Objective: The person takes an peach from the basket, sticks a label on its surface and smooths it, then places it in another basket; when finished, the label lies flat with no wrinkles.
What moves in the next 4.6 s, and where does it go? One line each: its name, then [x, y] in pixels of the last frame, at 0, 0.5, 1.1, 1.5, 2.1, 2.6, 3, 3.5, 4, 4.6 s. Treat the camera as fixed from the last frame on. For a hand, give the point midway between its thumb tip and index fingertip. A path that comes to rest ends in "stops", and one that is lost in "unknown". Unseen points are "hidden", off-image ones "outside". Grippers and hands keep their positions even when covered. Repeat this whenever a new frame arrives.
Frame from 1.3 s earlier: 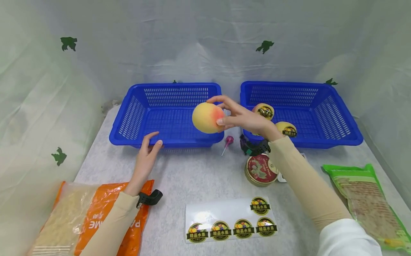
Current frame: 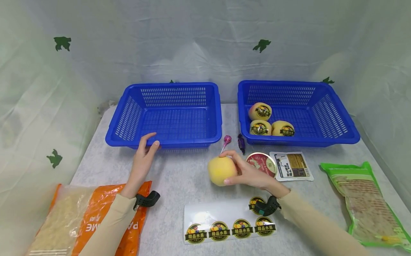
round black and gold fruit label: [258, 206] [258, 206] [258, 206] [258, 206] [258, 206] [258, 206] [258, 208] [258, 209] [248, 198] [224, 177]
left hand: [151, 137] [151, 136] [184, 162] [202, 190] [238, 229] [238, 229] [237, 228] [236, 229] [236, 227] [218, 201]
right hand: [216, 168] [209, 170] [212, 171] [217, 171] [240, 191] [250, 203] [251, 205] [251, 207] [243, 190] [220, 169]

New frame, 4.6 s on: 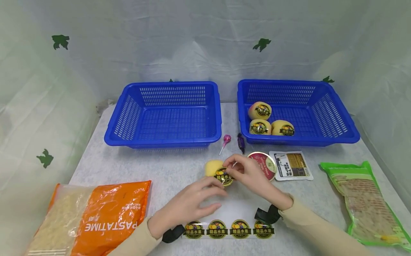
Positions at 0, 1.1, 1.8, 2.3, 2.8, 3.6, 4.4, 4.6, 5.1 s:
round black and gold fruit label: [223, 177] [218, 174] [219, 173] [219, 171] [218, 172] [218, 173] [215, 172] stops
left hand: [218, 201] [211, 173] [208, 172] [208, 168] [212, 170] [215, 172] [214, 173] stops
right hand: [219, 168] [214, 167] [215, 163] [216, 168] [216, 170] [219, 167] [219, 169] [220, 171] [244, 162]

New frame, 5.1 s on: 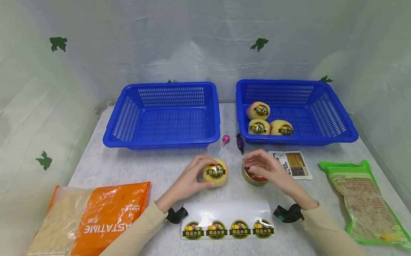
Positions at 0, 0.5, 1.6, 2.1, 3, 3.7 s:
yellow-pink peach: [215, 174] [232, 154] [273, 96] [276, 96] [280, 106] [281, 111]
round black and gold fruit label: [215, 171] [231, 151] [275, 90] [279, 89] [285, 100] [285, 111]
left hand: [211, 173] [226, 154] [271, 94] [274, 91] [279, 103] [269, 105]
right hand: [243, 162] [284, 152] [297, 141] stops

